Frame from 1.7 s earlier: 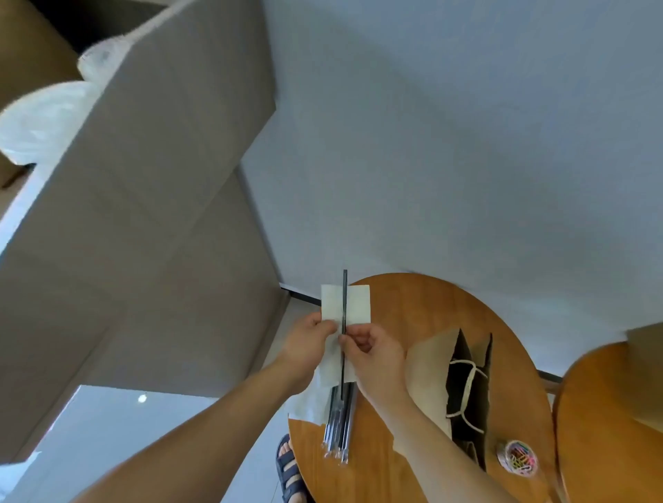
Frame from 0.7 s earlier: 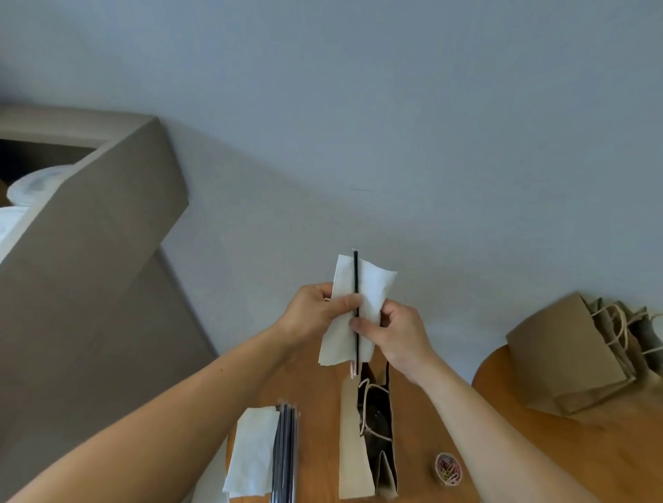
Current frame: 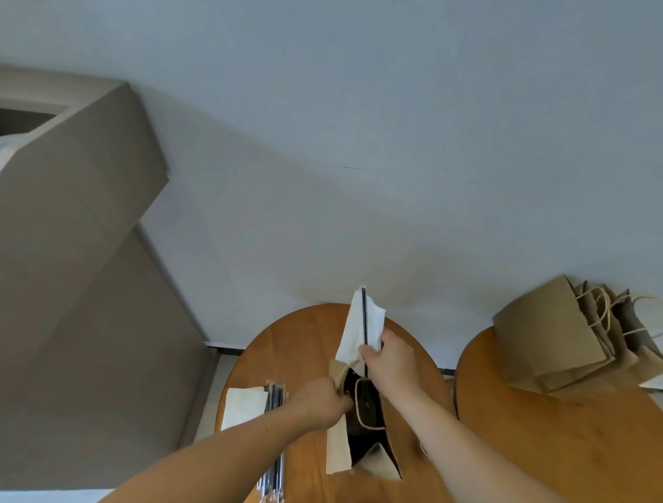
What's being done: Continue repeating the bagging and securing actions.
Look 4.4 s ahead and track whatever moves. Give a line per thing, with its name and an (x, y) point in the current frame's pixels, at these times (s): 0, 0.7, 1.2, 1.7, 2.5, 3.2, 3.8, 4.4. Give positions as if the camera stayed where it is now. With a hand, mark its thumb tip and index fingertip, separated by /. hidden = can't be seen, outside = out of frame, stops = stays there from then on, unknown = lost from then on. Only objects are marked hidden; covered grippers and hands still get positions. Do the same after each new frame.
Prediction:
white napkin with black straw: (363, 330) (356, 415) (355, 410) (356, 416) (365, 426) hidden hidden hidden
brown paper bag: (360, 425) (374, 418) (373, 418) (378, 413) (367, 415) (374, 420) (381, 430) (381, 418)
left hand: (353, 397)/(344, 410) (326, 390)/(332, 416) (333, 402)/(335, 420) (337, 400)/(337, 417) (372, 419)/(363, 384) (355, 410)/(352, 434) (359, 401)/(354, 412) (353, 396)/(355, 417)
right hand: (362, 342)/(364, 337) (367, 423)/(362, 417) (353, 410)/(357, 405) (349, 404)/(354, 395) (410, 362)/(391, 372) (393, 383)/(385, 351) (400, 378)/(395, 372) (434, 438)/(438, 440)

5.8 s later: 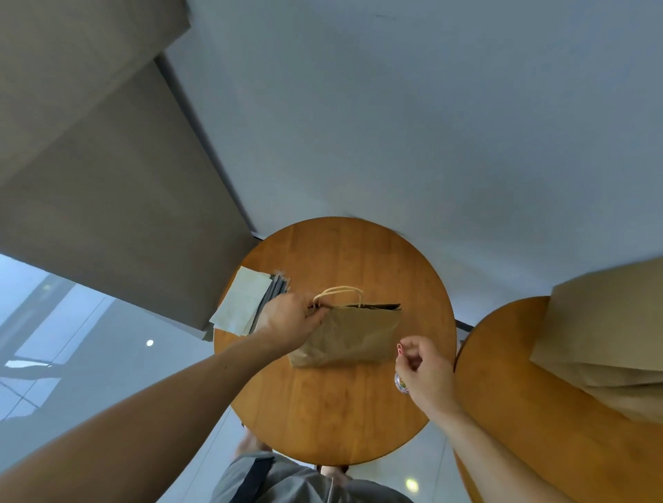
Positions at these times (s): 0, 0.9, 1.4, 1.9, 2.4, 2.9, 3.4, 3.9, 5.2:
brown paper bag: (348, 335) (331, 341) (330, 339) (330, 338) (334, 339) (331, 339) (338, 337) (321, 324) hidden
red paper clip: (400, 348) (336, 298) (334, 294) (334, 295) (335, 300) (333, 300) (340, 313) (323, 286) hidden
left hand: (324, 302)/(324, 308) (330, 301)/(333, 302) (329, 296)/(332, 299) (329, 294)/(334, 297) (330, 297)/(334, 297) (329, 301)/(331, 300) (289, 328)/(298, 315) (263, 303)/(266, 313) unknown
right hand: (396, 357)/(395, 346) (342, 299)/(336, 294) (338, 293)/(331, 290) (338, 296)/(333, 294) (336, 298)/(335, 297) (337, 301)/(336, 294) (379, 319)/(381, 305) (375, 293)/(372, 296) unknown

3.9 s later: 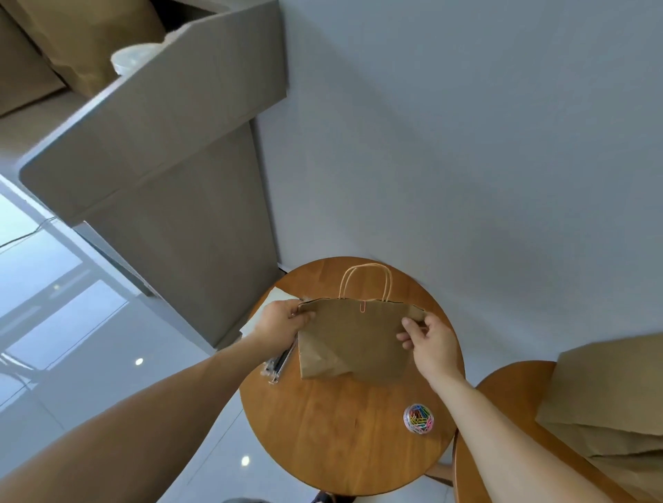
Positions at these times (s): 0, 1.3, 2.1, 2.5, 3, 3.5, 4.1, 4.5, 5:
brown paper bag: (356, 338) outside (25, 85) (67, 87) (62, 86) (58, 75) stops
red paper clip: (363, 306) outside outside outside outside hidden hidden hidden hidden
left hand: (310, 312)/(313, 320) outside outside outside outside outside (277, 193)/(293, 132) (452, 283)/(475, 230) (553, 355)/(565, 316)
right hand: (405, 319)/(402, 321) outside outside outside outside (46, 10)/outside (334, 224)/(388, 194) (510, 346)/(568, 331) outside

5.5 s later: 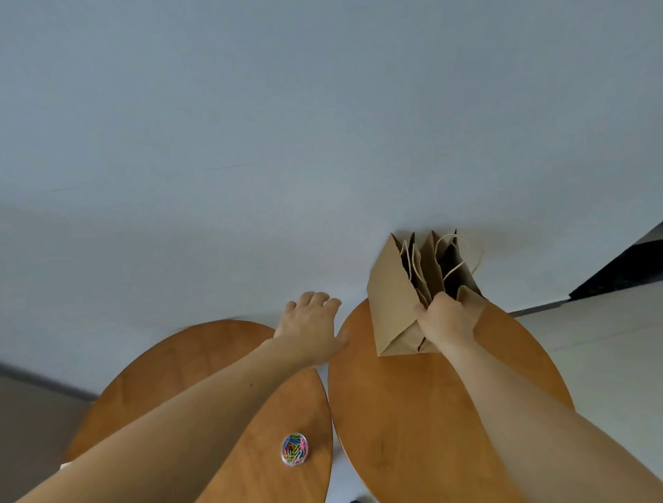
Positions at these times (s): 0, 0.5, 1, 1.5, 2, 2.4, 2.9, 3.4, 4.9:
brown paper bag: (399, 296) (387, 296) (206, 361) outside (150, 486) (166, 482) (158, 483) stops
left hand: (346, 326)/(337, 296) (337, 327)/(325, 298) (183, 391)/(176, 356) outside/(112, 487) (136, 482)/(128, 483) (96, 491)/outside outside/(105, 441) (17, 424)/outside outside
right hand: (420, 300)/(430, 312) (392, 295)/(397, 303) (237, 361)/(246, 376) outside (169, 491)/(180, 488) (211, 470)/(216, 473) (150, 494)/(174, 432) (52, 413)/(74, 359) outside

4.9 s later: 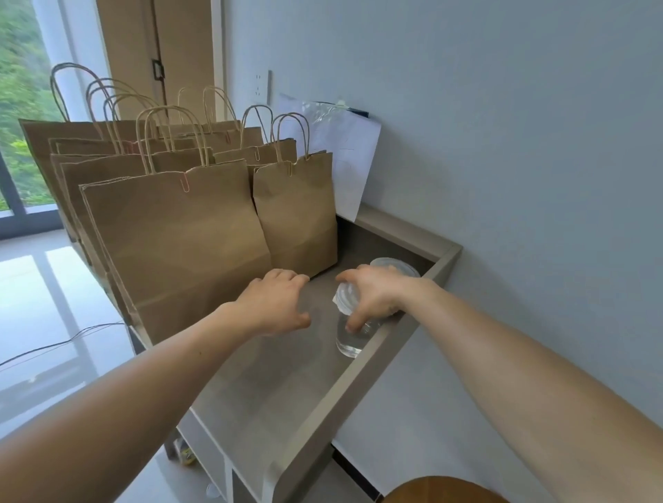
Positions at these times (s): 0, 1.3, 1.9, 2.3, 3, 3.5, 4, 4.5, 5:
clear lidded plastic cup: (358, 319) outside outside outside outside outside outside hidden hidden
left hand: (310, 315)/(306, 274) outside outside outside outside outside outside outside outside
right hand: (346, 332)/(336, 279) outside outside outside outside outside outside outside outside

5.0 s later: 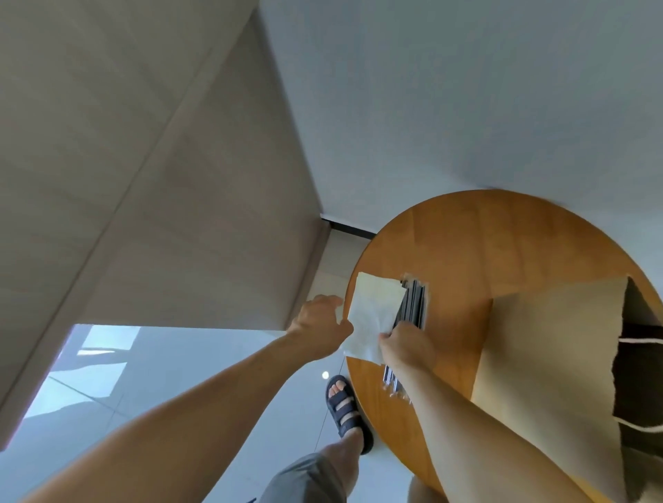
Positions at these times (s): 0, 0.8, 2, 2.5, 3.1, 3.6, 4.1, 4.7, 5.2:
white paper napkin: (373, 316) (378, 322) (384, 325) (390, 317) (388, 320) (498, 254) (662, 225) outside outside
wrapped black straw: hidden hidden (432, 342) (439, 352) (442, 339) (532, 296) outside outside outside
left hand: (350, 317)/(342, 295) (371, 303)/(368, 309) (382, 309)/(380, 308) (388, 306)/(386, 302) (386, 306)/(388, 304) (512, 257)/(520, 251) outside outside (611, 464)/(559, 372)
right hand: (386, 330)/(392, 347) (388, 340)/(398, 341) (428, 342)/(428, 349) (432, 343)/(438, 357) (436, 333)/(440, 333) (521, 287)/(530, 291) outside outside outside

